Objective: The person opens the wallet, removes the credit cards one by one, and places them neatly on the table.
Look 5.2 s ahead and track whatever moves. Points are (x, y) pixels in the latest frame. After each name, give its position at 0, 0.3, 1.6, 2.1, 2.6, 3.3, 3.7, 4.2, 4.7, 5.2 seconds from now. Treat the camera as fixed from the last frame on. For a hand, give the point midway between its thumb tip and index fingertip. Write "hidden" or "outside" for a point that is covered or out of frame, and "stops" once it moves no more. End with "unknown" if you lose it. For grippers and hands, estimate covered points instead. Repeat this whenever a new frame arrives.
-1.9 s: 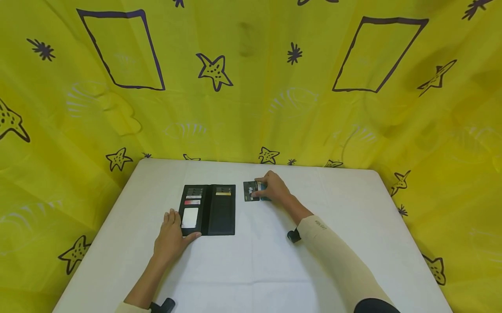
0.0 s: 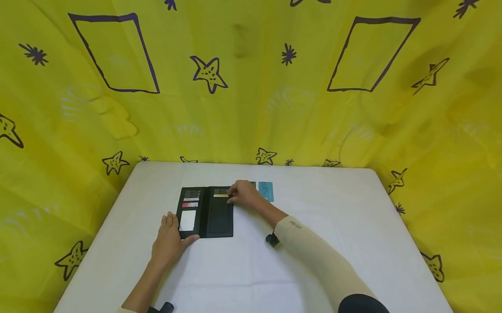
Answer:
gold credit card: (220, 196) (220, 196) (221, 192) (220, 191) (221, 188) (228, 178) (240, 180) (255, 184) (268, 184) (282, 186)
right hand: (231, 200) (231, 199) (232, 190) (230, 189) (231, 183) (239, 169) (248, 169) (264, 172) (278, 174) (292, 176)

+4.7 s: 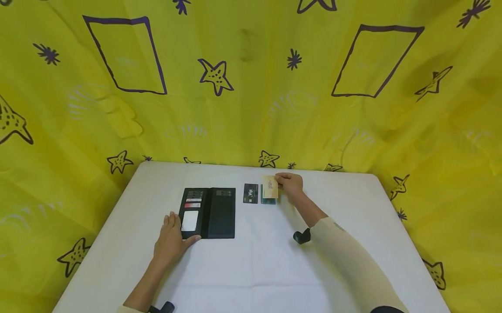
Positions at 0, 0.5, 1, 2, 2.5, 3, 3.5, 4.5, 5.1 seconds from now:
gold credit card: (271, 187) (284, 189) (286, 194) stops
right hand: (280, 177) (295, 180) (295, 185) (295, 185) (295, 182) (272, 182) (245, 192) (232, 199) (232, 199)

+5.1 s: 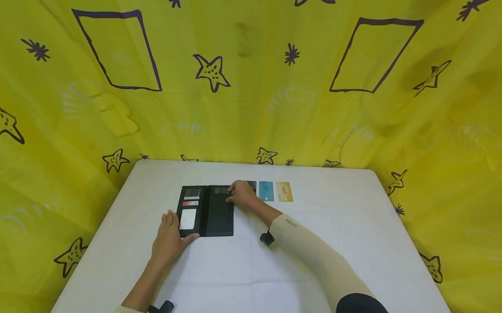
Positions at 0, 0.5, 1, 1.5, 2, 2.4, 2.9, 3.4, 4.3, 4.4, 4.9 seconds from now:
black VIP card: (221, 191) (221, 190) (221, 188) (222, 188) (222, 186) (224, 182) (232, 175) (244, 179) (271, 186) (275, 186) (290, 187)
right hand: (231, 196) (231, 192) (233, 186) (233, 187) (232, 185) (234, 178) (243, 167) (252, 168) (282, 176) (286, 176) (301, 177)

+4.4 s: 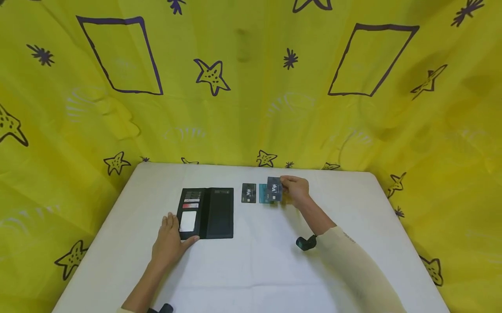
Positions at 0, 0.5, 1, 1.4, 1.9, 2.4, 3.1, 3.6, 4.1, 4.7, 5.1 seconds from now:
black VIP card: (275, 189) (290, 189) (301, 191) stops
right hand: (285, 179) (301, 180) (311, 181) (312, 184) (312, 185) (313, 185) (311, 183) (292, 181) (260, 183) (235, 192) (231, 195)

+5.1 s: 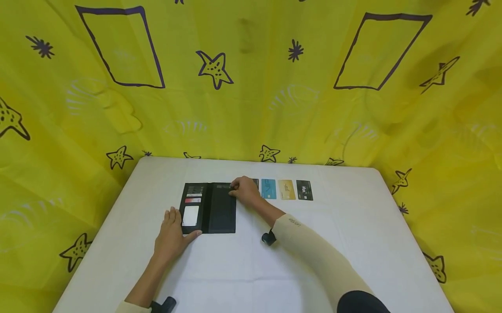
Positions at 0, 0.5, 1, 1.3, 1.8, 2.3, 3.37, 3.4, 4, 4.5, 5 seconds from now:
black VIP card: (224, 186) (223, 186) (223, 184) (224, 182) (224, 181) (225, 176) (251, 180) (252, 181) (273, 185) (295, 184) (314, 186)
right hand: (233, 190) (233, 190) (235, 185) (235, 181) (233, 179) (235, 170) (260, 169) (261, 170) (284, 174) (306, 174) (324, 176)

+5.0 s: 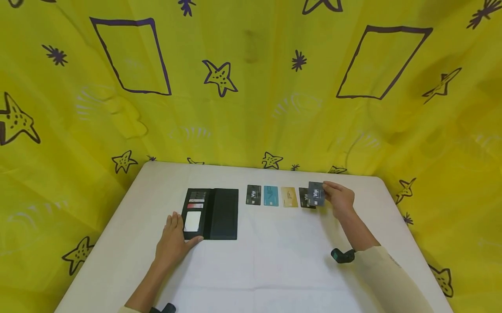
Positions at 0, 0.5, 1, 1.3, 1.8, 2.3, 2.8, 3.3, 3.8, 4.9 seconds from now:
black VIP card: (316, 194) (327, 197) (326, 199) stops
right hand: (327, 184) (336, 188) (337, 190) (335, 189) (336, 188) (319, 184) (288, 186) (264, 190) (233, 201) (202, 211)

